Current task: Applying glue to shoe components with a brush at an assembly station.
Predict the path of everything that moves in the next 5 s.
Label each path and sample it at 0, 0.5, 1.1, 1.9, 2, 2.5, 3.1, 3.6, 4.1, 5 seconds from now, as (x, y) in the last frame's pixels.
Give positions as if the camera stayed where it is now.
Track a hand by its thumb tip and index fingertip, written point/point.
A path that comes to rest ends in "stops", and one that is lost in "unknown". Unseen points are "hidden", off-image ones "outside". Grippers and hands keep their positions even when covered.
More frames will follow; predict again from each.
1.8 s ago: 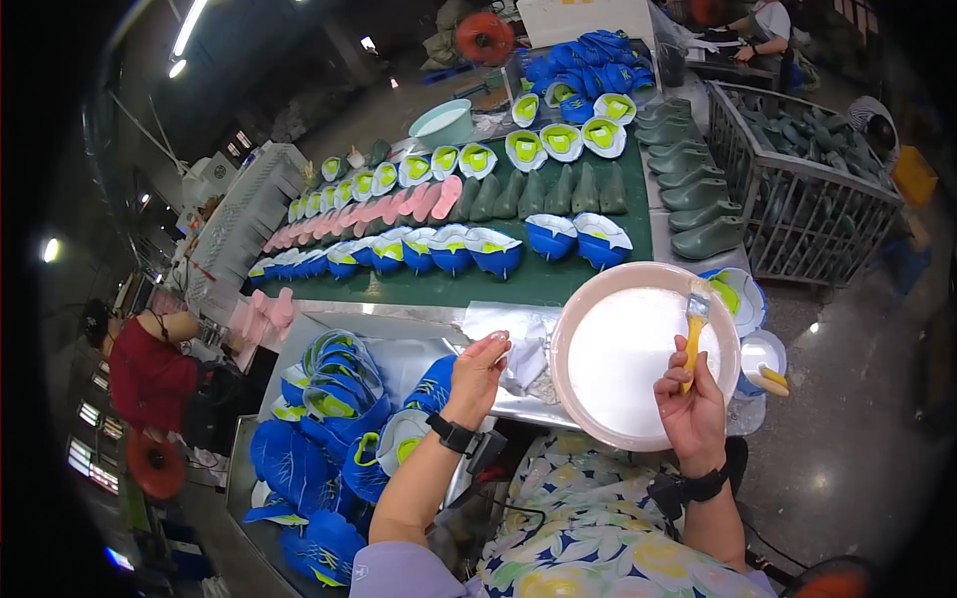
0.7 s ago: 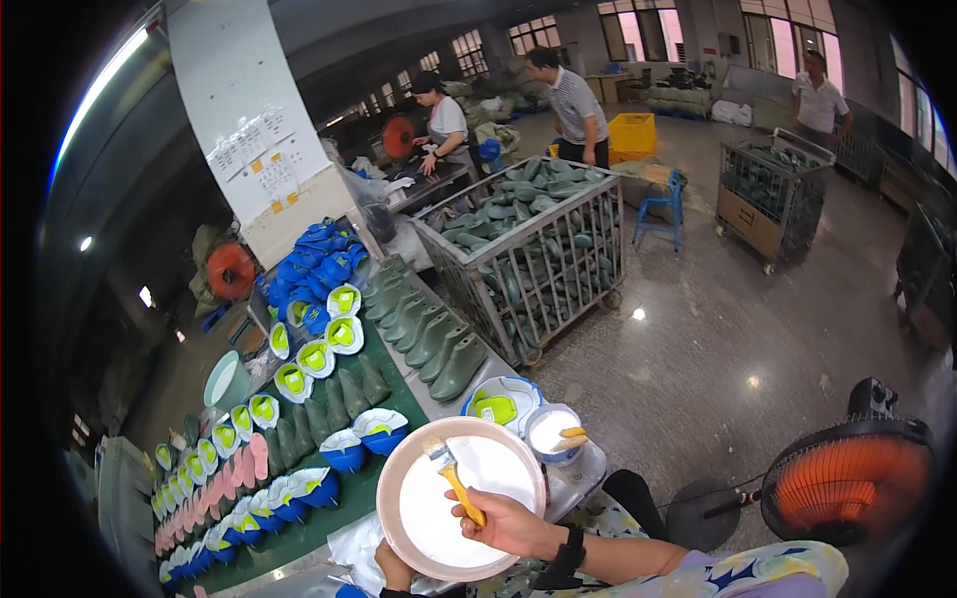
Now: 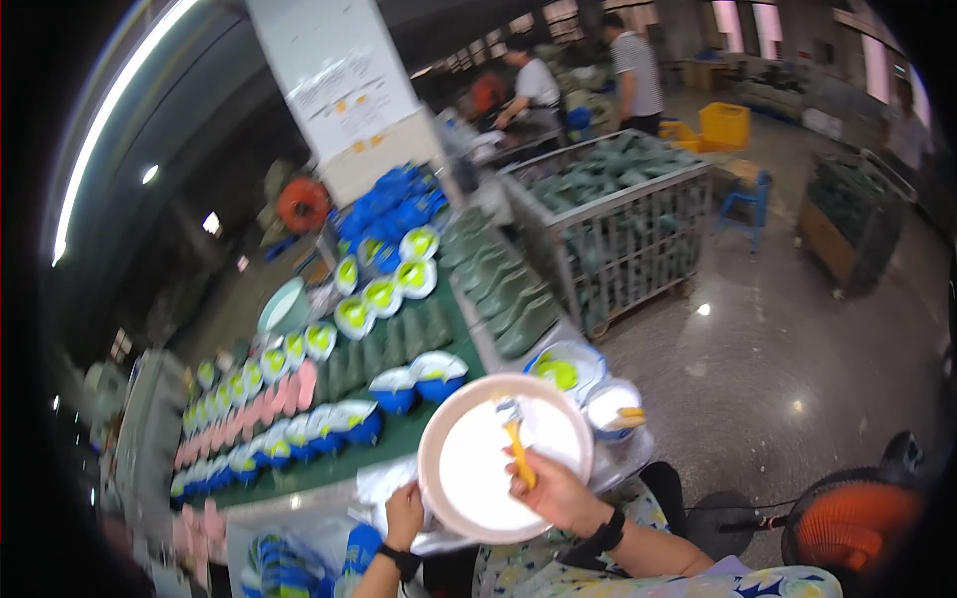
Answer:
yellow-handled glue brush: (514, 434) (523, 425) (508, 434) (519, 436) (516, 435) (521, 439) (538, 427) (498, 417) (515, 402) (522, 420)
left hand: (420, 489)/(419, 484) (389, 504)/(386, 497) (391, 502)/(385, 501) (387, 492)/(387, 488) (377, 491)/(385, 492) (383, 497)/(385, 497) (370, 480)/(381, 492) (468, 491)/(468, 473) (503, 509)/(507, 496) (398, 493)/(390, 498)
right hand: (530, 450)/(504, 452) (545, 438)/(517, 441) (528, 452)/(503, 455) (536, 452)/(511, 456) (535, 453)/(510, 457) (539, 454)/(513, 457) (549, 442)/(523, 439) (505, 431)/(480, 426) (512, 430)/(497, 417) (543, 436)/(514, 440)

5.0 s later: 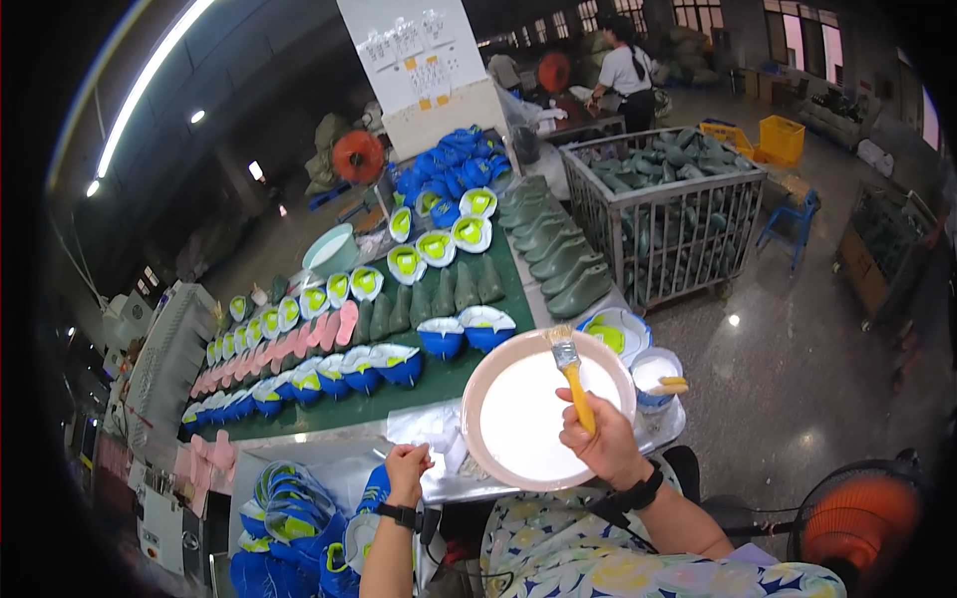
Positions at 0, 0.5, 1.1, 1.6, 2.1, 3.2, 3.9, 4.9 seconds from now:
yellow-handled glue brush: (571, 375) (614, 408) (548, 420) (524, 435) (522, 438) (516, 441) (507, 444) (518, 429)
left hand: (424, 445)/(415, 449) (422, 463)/(411, 452) (431, 431)/(436, 431) (477, 435)/(474, 428) (479, 438)/(476, 428) (473, 435)/(471, 428) (470, 437)/(467, 435) (447, 459)/(449, 455)
right hand: (589, 393)/(561, 393) (619, 414)/(612, 447) (575, 423)/(556, 449) (553, 438)/(538, 460) (551, 448)/(538, 464) (543, 451)/(534, 466) (533, 460)/(531, 465) (545, 436)/(528, 456)

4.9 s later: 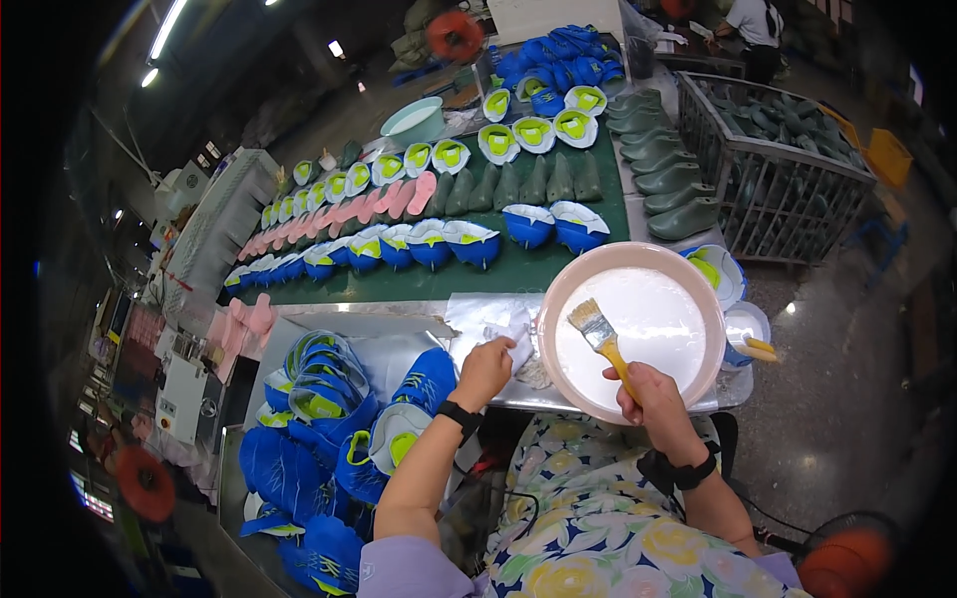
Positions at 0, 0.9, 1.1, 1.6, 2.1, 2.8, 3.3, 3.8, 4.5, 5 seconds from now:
yellow-handled glue brush: (607, 345) (600, 354) (599, 357) (599, 358) (597, 357) (612, 345) (614, 336) (632, 365) (661, 343) (631, 341)
left hand: (507, 357)/(510, 353) (554, 336)/(559, 321) (552, 336)/(556, 324) unknown
right hand: (635, 361)/(607, 378) (632, 373)/(600, 384) (631, 374)/(599, 385) (629, 374)/(600, 387) (628, 376)/(600, 386) (636, 366)/(608, 379) (629, 370)/(608, 363) (629, 381)/(635, 364) (650, 375)/(646, 354) (634, 373)/(631, 357)

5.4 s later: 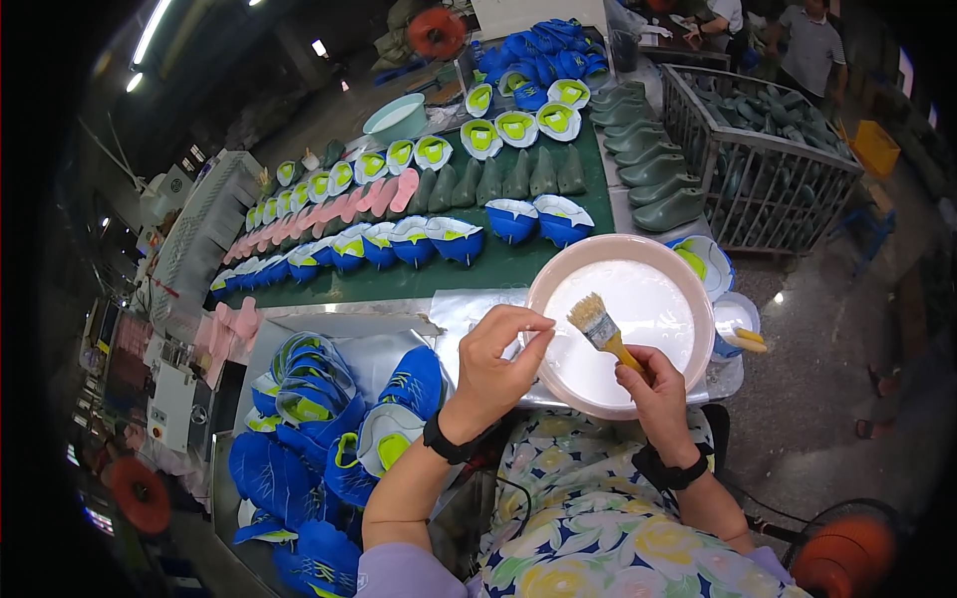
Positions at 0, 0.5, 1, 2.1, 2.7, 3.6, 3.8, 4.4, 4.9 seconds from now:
yellow-handled glue brush: (609, 338) (600, 347) (597, 347) (594, 350) (591, 353) (590, 353) (588, 356) (580, 360) (580, 357)
left hand: (541, 331)/(545, 318) (554, 342)/(555, 328) (554, 343)/(548, 332) (555, 339)/(548, 330) (543, 343)/(544, 334) (544, 344)/(540, 340) (543, 346)/(535, 343) (536, 347)/(530, 347) (473, 319)/(468, 320)
right hand: (619, 368)/(620, 351) (613, 375)/(616, 356) (613, 376)/(617, 358) (607, 379)/(605, 362) (609, 379)/(608, 362) (615, 378)/(618, 359) (614, 381)/(617, 364) (602, 385)/(605, 366) (597, 386)/(604, 367)

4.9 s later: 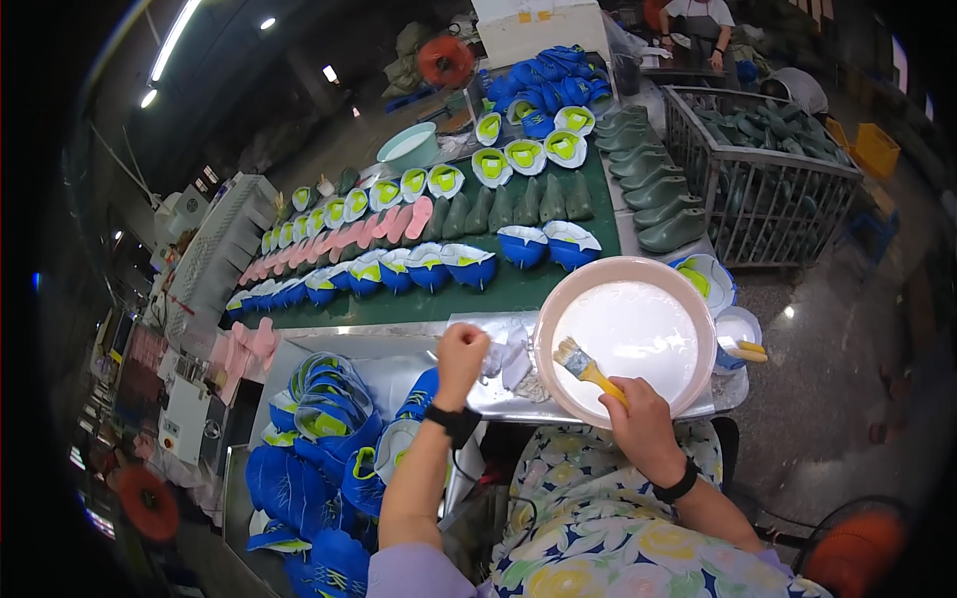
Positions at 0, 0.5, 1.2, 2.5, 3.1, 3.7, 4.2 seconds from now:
yellow-handled glue brush: (591, 372) (597, 359) (596, 364) (589, 364) (603, 358) stops
left hand: (490, 338)/(485, 340) (539, 343)/(535, 318) (554, 350)/(544, 315) (554, 340)/(545, 331) (510, 333)/(513, 327) (540, 338)/(539, 331) (552, 351)/(552, 344)
right hand: (606, 399)/(613, 382) (617, 390)/(620, 372) (617, 394)/(623, 371) (611, 391)/(613, 371) (619, 389)/(620, 374) stops

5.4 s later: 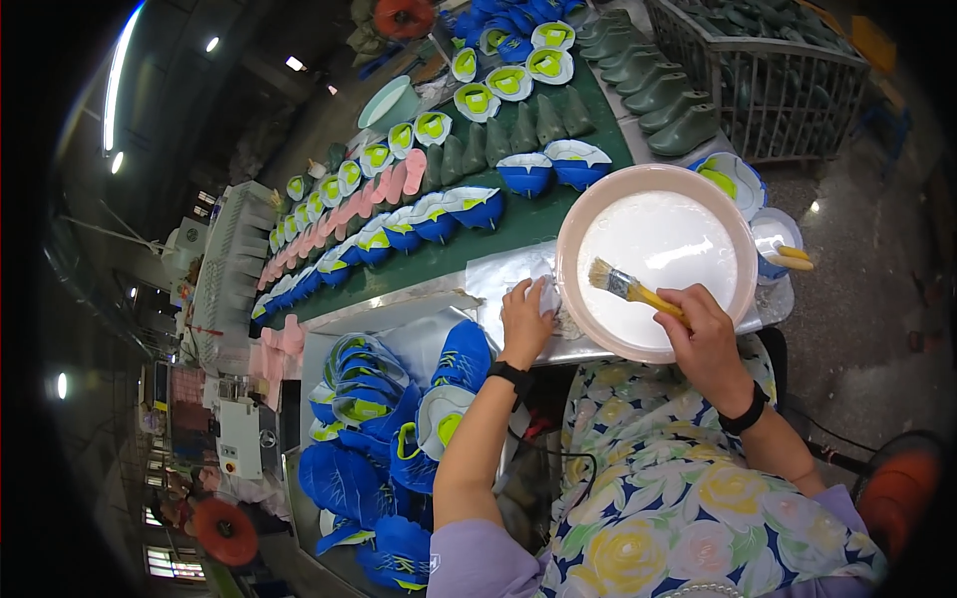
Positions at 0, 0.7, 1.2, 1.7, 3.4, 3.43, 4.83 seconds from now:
yellow-handled glue brush: (636, 292) (645, 284) (694, 263) (743, 235) (785, 238) (781, 242) (772, 308)
left hand: (544, 304)/(543, 294) (515, 312)/(508, 304) (489, 325)/(482, 325) (521, 272)/(518, 285) (561, 309)/(554, 285) (555, 308)/(546, 283) (561, 307)/(555, 298)
right hand: (667, 315)/(668, 296) (675, 310)/(678, 288) (717, 280)/(687, 289) (768, 255)/(747, 248) (801, 237)/(804, 229) (793, 243)/(797, 235) (771, 317)/(782, 305)

